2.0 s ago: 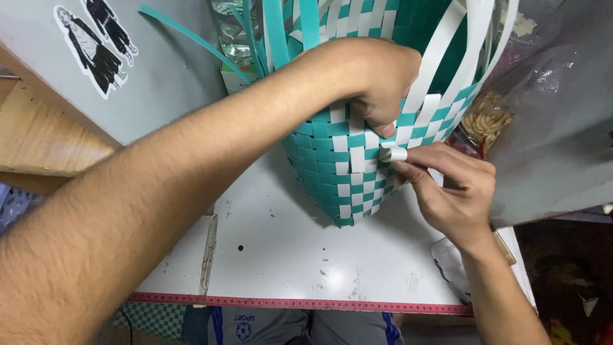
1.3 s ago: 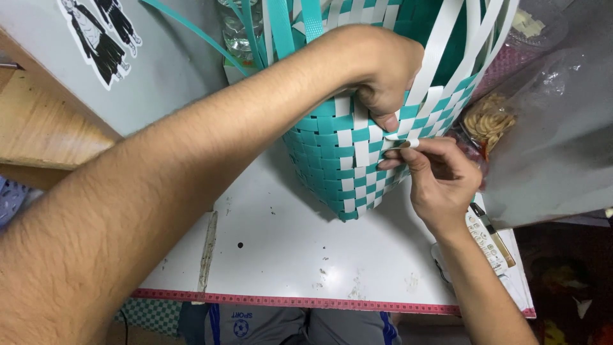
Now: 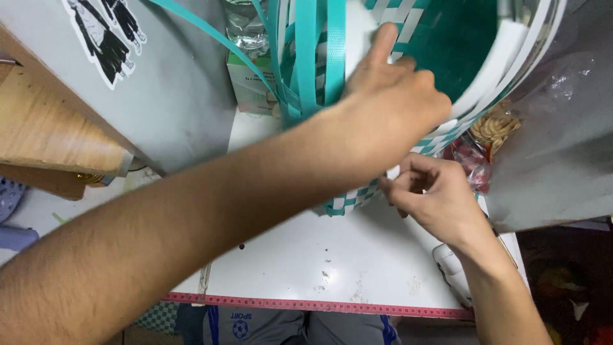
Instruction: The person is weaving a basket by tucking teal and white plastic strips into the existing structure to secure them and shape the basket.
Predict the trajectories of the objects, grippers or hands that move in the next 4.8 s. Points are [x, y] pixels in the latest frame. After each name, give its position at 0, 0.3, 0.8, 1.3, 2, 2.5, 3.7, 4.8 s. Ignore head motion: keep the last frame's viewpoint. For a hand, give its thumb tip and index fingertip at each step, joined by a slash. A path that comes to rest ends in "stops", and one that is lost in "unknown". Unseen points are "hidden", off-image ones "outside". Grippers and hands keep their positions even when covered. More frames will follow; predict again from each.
teal and white woven basket: [393, 91] [384, 80] [386, 80] [389, 80] [389, 82] [391, 83] [382, 82] [383, 80]
short white plastic strip: [393, 172] [399, 140] [416, 142] hidden hidden hidden hidden [404, 151]
left hand: [385, 128]/[403, 136] [364, 115]/[382, 122] [400, 118]/[413, 118] [404, 129]/[423, 119] [399, 133]/[423, 119] [404, 130]/[423, 123] [392, 170]/[408, 120] [386, 108]/[410, 108]
right hand: [379, 181]/[407, 195] [394, 149]/[389, 146] [409, 144]/[405, 139] [406, 149]/[410, 153] [409, 150]/[411, 140] [419, 149]/[426, 164] [389, 153]/[391, 152] [393, 169]/[394, 167]

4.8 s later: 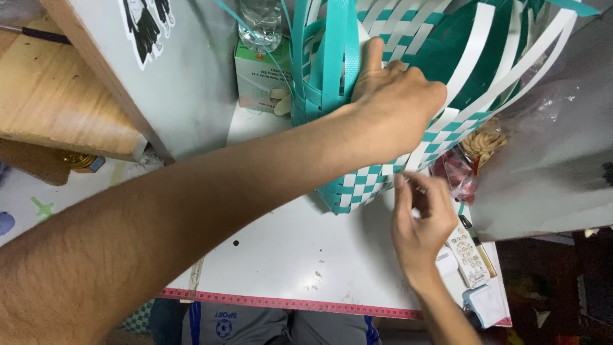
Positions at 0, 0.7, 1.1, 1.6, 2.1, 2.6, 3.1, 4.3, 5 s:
teal and white woven basket: [397, 91] [395, 97] [393, 105] [393, 105] [397, 102] [397, 106] [396, 105] [380, 99] [380, 97]
short white plastic strip: [414, 161] [409, 171] [411, 175] [387, 181] [389, 176] [398, 174] [397, 174] [373, 152] [370, 153]
left hand: [398, 118]/[421, 120] [389, 133]/[419, 133] [382, 156]/[418, 142] [377, 148]/[414, 134] [386, 142]/[420, 127] [385, 124]/[421, 116] [381, 120]/[420, 119] [357, 109]/[403, 90] [358, 108]/[398, 84]
right hand: [402, 177]/[402, 175] [390, 184]/[386, 180] [382, 184]/[383, 190] [383, 183]/[379, 192] [386, 178]/[394, 193] [404, 179]/[407, 183] [418, 185]/[409, 178] [384, 153]/[381, 154] [375, 155]/[376, 158]

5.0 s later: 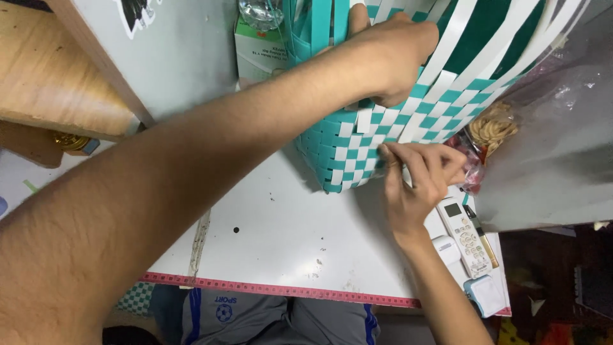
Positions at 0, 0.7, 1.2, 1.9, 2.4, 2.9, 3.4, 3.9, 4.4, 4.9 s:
teal and white woven basket: [393, 81] [397, 87] [411, 90] [408, 100] [410, 98] [401, 100] [407, 97] [395, 99] [399, 97] [401, 103]
short white plastic strip: [380, 141] [414, 152] [409, 163] [418, 162] [411, 163] [406, 158] [401, 163] [399, 157] [399, 157] [396, 162]
left hand: [368, 92]/[413, 67] [399, 94]/[415, 101] [392, 116]/[417, 119] [413, 128]/[414, 123] [402, 136]/[398, 130] [386, 130]/[397, 137] [366, 147]/[402, 154] [378, 138]/[387, 117] [409, 140]/[406, 131] [412, 133]/[410, 136]
right hand: [386, 143]/[387, 146] [406, 170]/[393, 159] [386, 179]/[398, 175] [387, 166]/[421, 166] [380, 169]/[422, 163] [376, 161]/[416, 160] [386, 164]/[416, 162] [387, 166]/[404, 162] [403, 165]/[401, 165] [387, 171]/[392, 170]

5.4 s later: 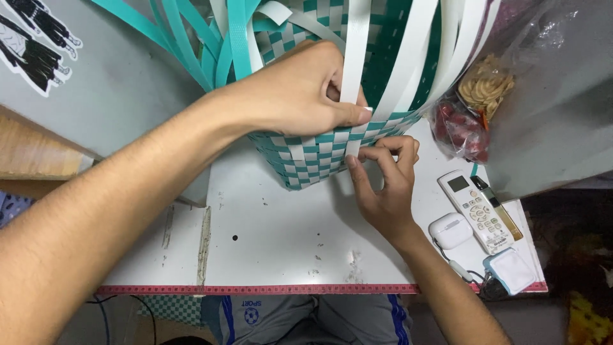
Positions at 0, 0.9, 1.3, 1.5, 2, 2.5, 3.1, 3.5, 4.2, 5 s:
teal and white woven basket: [335, 91] [330, 87] [330, 83] [327, 82] [328, 80] [327, 79] [312, 86] [321, 84] [335, 85] [342, 83]
short white plastic strip: [352, 149] [348, 132] [340, 129] [334, 123] [333, 120] [333, 120] [321, 130] [329, 124] [349, 127] [350, 135]
left hand: [371, 114]/[321, 114] [366, 84]/[346, 78] [350, 67]/[337, 82] [346, 59]/[335, 72] [354, 61]/[348, 56] [352, 62]/[348, 54] [310, 144]/[307, 114] [320, 121]/[331, 98] [353, 130]/[337, 131] [353, 128]/[369, 102]
right hand: [350, 156]/[358, 154] [347, 141]/[358, 140] [350, 139]/[362, 148] [348, 131]/[356, 131] [360, 120]/[358, 128] [363, 122]/[355, 125] [361, 131]/[352, 133] [347, 130]/[356, 133] [376, 126]/[369, 131] [378, 132]/[371, 135]

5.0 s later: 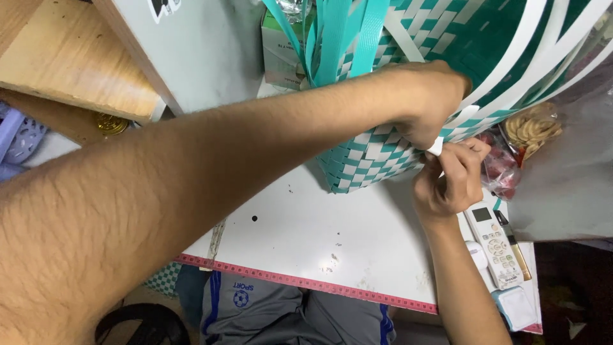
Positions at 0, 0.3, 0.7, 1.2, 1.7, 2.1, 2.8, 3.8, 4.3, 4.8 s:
teal and white woven basket: [417, 91] [413, 91] [410, 92] [405, 89] [408, 88] [407, 88] [409, 88] [405, 96] [397, 95] [408, 95]
short white plastic strip: [436, 147] [432, 148] [430, 145] [425, 141] [434, 136] [440, 131] [458, 126] stops
left hand: [416, 139]/[437, 117] [417, 147]/[440, 115] [408, 141]/[424, 120] [405, 140]/[409, 124] [407, 145]/[412, 121] [410, 146]/[411, 120] [423, 134]/[436, 105] [423, 124]/[433, 101] [420, 133]/[437, 93] [416, 137]/[413, 123]
right hand: [443, 149]/[439, 151] [440, 150]/[435, 154] [436, 147]/[432, 146] [429, 142]/[429, 150] [437, 132]/[452, 149] [435, 137]/[453, 149] [406, 155]/[423, 158] [394, 182]/[413, 147] [386, 189]/[398, 148] [426, 175]/[428, 159]

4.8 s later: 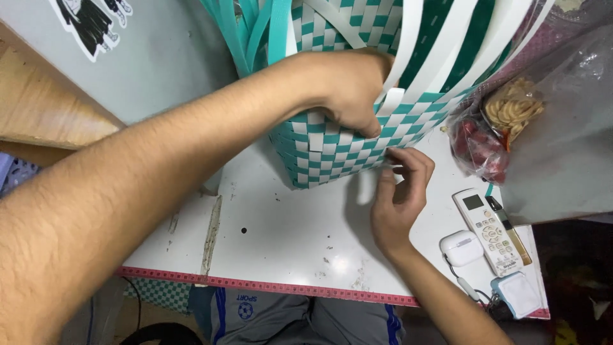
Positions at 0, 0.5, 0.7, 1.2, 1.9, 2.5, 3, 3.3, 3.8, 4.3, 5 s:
teal and white woven basket: [359, 91] [362, 87] [357, 91] [357, 94] [356, 81] [352, 114] [338, 93] [347, 89] [373, 107] [366, 130] [353, 139]
left hand: [373, 130]/[369, 117] [379, 124]/[392, 104] [392, 123]/[386, 117] [388, 124]/[393, 101] [350, 126]/[361, 141] [337, 154]/[349, 150] [372, 141]/[356, 91] [371, 135]/[356, 94] [386, 166]/[357, 153] [357, 176]/[346, 180] [349, 190]/[336, 200]
right hand: [391, 167]/[392, 151] [357, 175]/[364, 148] [359, 172]/[375, 144] [365, 174]/[363, 150] [379, 177]/[375, 164] [398, 182]/[464, 191] [387, 163]/[423, 133] [381, 183]/[385, 161] [386, 181]/[387, 182] [380, 200]/[372, 206] [381, 208]/[374, 216]

